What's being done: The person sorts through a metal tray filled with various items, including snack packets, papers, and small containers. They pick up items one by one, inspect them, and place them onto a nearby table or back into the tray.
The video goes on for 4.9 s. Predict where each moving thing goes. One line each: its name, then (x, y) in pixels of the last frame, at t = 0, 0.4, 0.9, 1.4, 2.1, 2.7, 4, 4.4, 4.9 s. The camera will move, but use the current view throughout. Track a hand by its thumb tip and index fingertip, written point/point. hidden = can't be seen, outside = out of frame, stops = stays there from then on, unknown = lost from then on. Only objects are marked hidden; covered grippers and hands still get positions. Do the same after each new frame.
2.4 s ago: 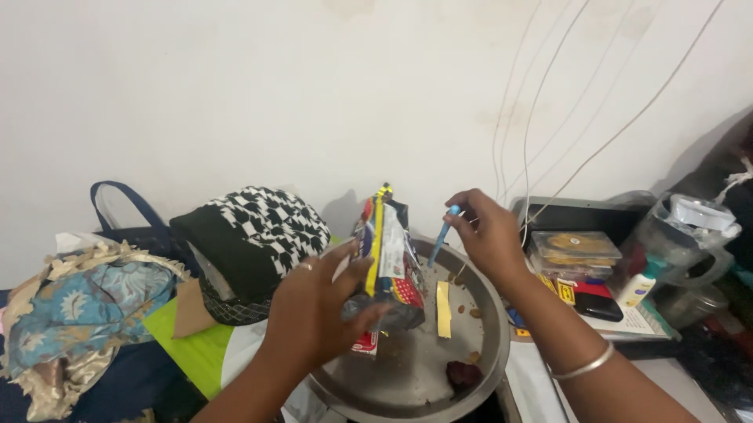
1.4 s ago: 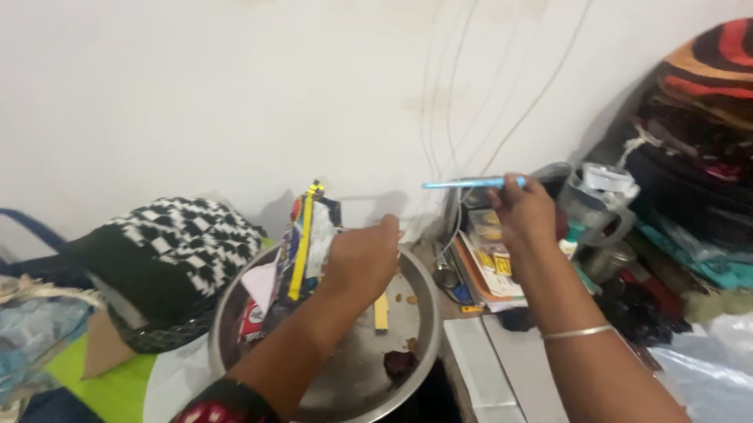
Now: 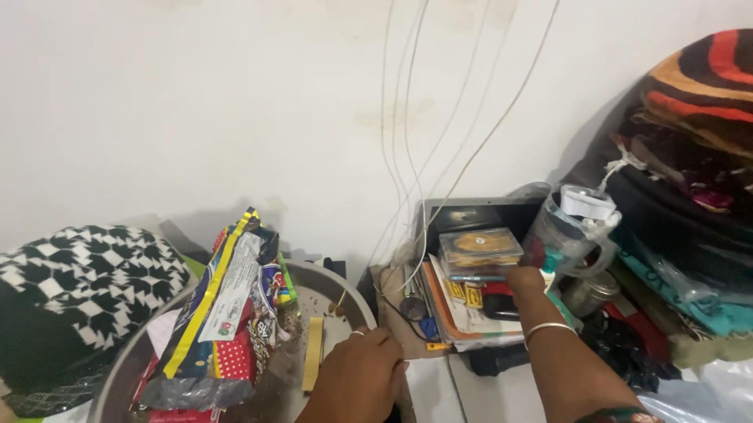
foil snack bag with yellow stripe: (221, 315) (221, 315) (221, 315) (242, 303) (223, 307) (211, 293) (187, 320) stops
flat yellow strip: (313, 354) (313, 354) (313, 354) (319, 362) (269, 405) stops
left hand: (402, 372)/(395, 364) (387, 355)/(386, 335) (287, 378)/(272, 314) (178, 351)/(207, 318) (185, 366)/(183, 309) (206, 374)/(185, 301) outside/(327, 410) (321, 375)/(317, 368) (309, 415)/(298, 394)
right hand: (513, 262)/(524, 266) (478, 255)/(477, 246) (325, 319)/(307, 313) (322, 360)/(293, 349) (347, 369)/(348, 351) (328, 320)/(329, 312) (336, 349)/(334, 343) (333, 327)/(333, 335) (320, 348)/(314, 350)

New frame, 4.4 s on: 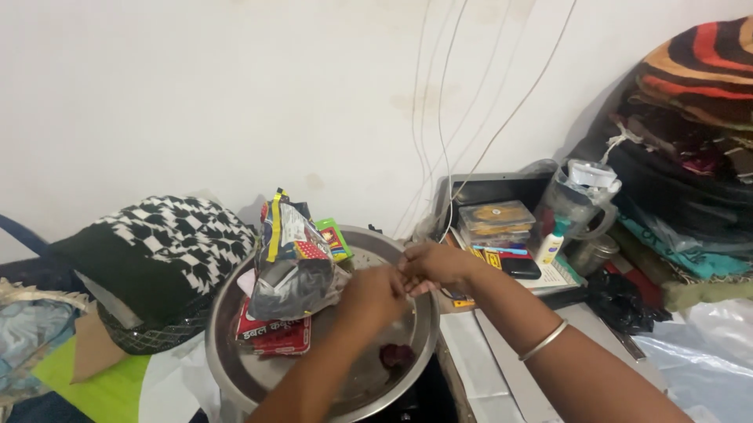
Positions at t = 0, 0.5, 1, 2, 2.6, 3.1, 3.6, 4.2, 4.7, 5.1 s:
small dark maroon lump: (397, 356) (397, 356) (389, 298) (408, 271) (500, 259) (528, 240) (520, 235) (480, 274) (485, 275) (490, 276)
left hand: (401, 300)/(397, 296) (406, 320)/(393, 308) (395, 317)/(383, 297) (403, 302)/(401, 267) (447, 310)/(446, 303) (454, 317)/(455, 309) (453, 318)/(453, 311) (469, 312)/(466, 308) (465, 314)/(463, 309) (456, 321)/(454, 317)
right hand: (402, 269)/(402, 276) (398, 281)/(391, 284) (396, 276)/(388, 291) (414, 266)/(405, 266) (504, 255)/(493, 251) (527, 234)/(519, 228) (516, 231)/(508, 226) (480, 276)/(472, 275) (483, 274)/(478, 266) (491, 275)/(494, 269)

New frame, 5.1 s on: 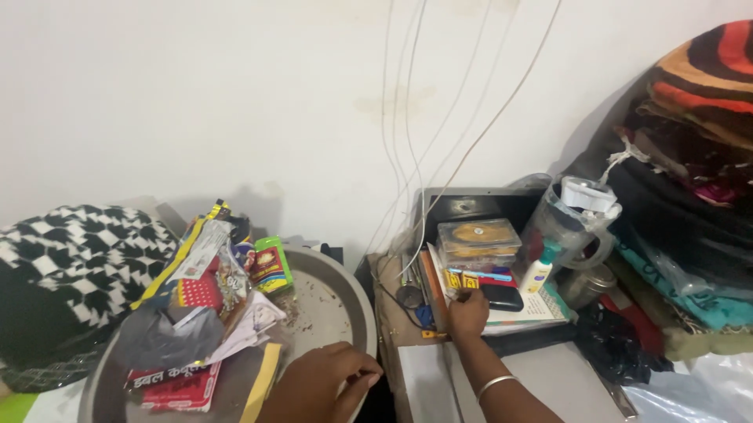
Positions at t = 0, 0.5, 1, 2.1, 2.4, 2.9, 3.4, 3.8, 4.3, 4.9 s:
foil snack bag with yellow stripe: (192, 291) (192, 291) (192, 291) (194, 274) (153, 220) (169, 245) (185, 278) (189, 293) (199, 239) (210, 253)
small dark maroon lump: (456, 301) (462, 303) (463, 305) (429, 328) stops
crumpled white paper: (249, 324) (249, 324) (249, 324) (249, 324) (213, 316) (242, 299) (299, 304) (308, 302) (299, 234) (225, 226)
small green packet: (271, 266) (271, 266) (271, 266) (70, 320) outside stops
left hand: (372, 382)/(373, 374) (362, 395)/(363, 385) (349, 394)/(353, 379) (109, 274)/(115, 236) (50, 214)/(61, 186) (50, 241)/(60, 223) (66, 289)/(112, 243) (87, 297)/(129, 260) (139, 265)/(139, 215) (145, 241)/(161, 231)
right hand: (458, 300)/(462, 292) (471, 301)/(456, 295) (476, 295)/(466, 290) (244, 301)/(231, 255) (242, 364)/(207, 291) (258, 303)/(258, 299) (298, 309)/(283, 282) (303, 311)/(300, 292) (289, 243)/(294, 223) (206, 272)/(196, 224)

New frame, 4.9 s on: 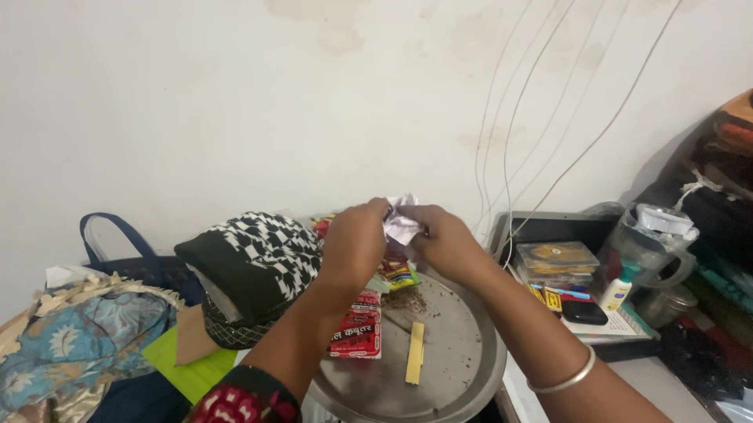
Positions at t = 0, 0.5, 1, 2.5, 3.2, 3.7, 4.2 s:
foil snack bag with yellow stripe: (386, 241) (358, 244) (351, 234) (356, 203) (353, 212) (382, 245) (385, 246)
crumpled white paper: (401, 220) (405, 232) (438, 202) (345, 213) (342, 222) (366, 249) (369, 251)
small green packet: (399, 276) (399, 276) (399, 276) (399, 276) (408, 251) (438, 261) (433, 267)
left hand: (377, 221)/(383, 216) (359, 222)/(366, 204) (376, 220)/(374, 203) (340, 166)/(333, 169) (329, 178)/(327, 181) (373, 211)/(367, 209) (377, 212)/(372, 209)
right hand: (411, 246)/(402, 213) (435, 240)/(423, 219) (481, 236)/(462, 202) (420, 209)/(413, 195) (424, 259)/(429, 257) (440, 280)/(436, 272) (426, 279)/(431, 274)

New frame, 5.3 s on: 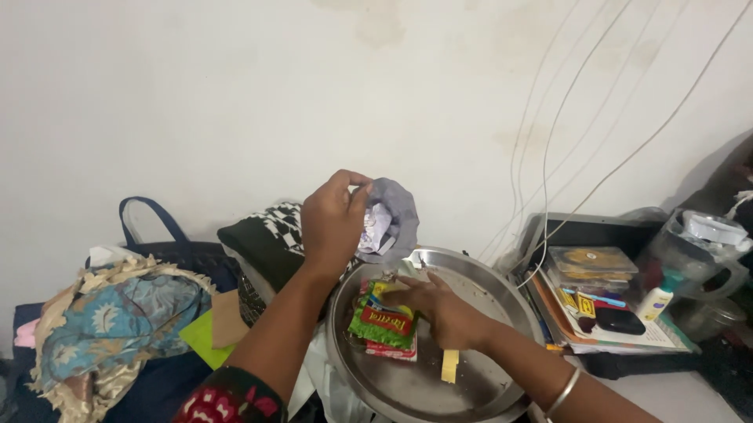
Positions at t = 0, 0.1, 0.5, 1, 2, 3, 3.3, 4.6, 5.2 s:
foil snack bag with yellow stripe: (386, 221) (387, 220) (390, 200) (398, 206) (457, 214) (525, 210) (524, 216) (533, 220) (651, 271)
crumpled white paper: (374, 228) (376, 228) (378, 209) (388, 219) (455, 223) (524, 210) (522, 215) (532, 219) (638, 271)
small green packet: (384, 315) (383, 314) (410, 260) (439, 201) (567, 210) hidden hidden hidden hidden
red and white printed packet: (389, 345) (389, 345) (416, 267) (465, 234) (621, 237) outside outside outside outside
left hand: (367, 189)/(364, 186) (370, 188)/(367, 186) (365, 178)/(364, 175) (379, 171)/(373, 171) (446, 179)/(441, 177) (511, 174)/(502, 169) (508, 177)/(499, 174) (518, 187)/(511, 184) (634, 230)/(626, 231)
right hand: (431, 327)/(383, 303) (434, 336)/(381, 303) (426, 259)/(419, 249) (471, 221)/(466, 216) (580, 259)/(606, 233) outside outside (732, 351)/outside outside

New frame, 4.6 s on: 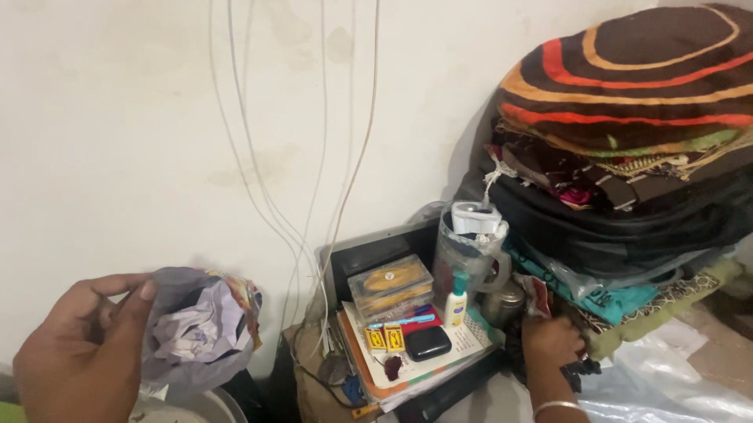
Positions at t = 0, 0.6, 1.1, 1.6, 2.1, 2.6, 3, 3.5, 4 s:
foil snack bag with yellow stripe: (198, 327) (363, 347) (393, 376) (343, 413) outside outside outside outside outside
crumpled white paper: (196, 327) (348, 354) (381, 383) outside outside outside outside outside outside
left hand: (147, 292)/(142, 286) (334, 297)/(332, 295) (360, 328)/(355, 327) (306, 357)/(308, 349) (14, 393)/(30, 377) outside outside outside outside
right hand: (535, 320)/(560, 323) (553, 313)/(559, 314) (515, 306)/(508, 300) (374, 331)/(357, 327) (169, 360)/(137, 360) outside/(96, 411) outside outside outside

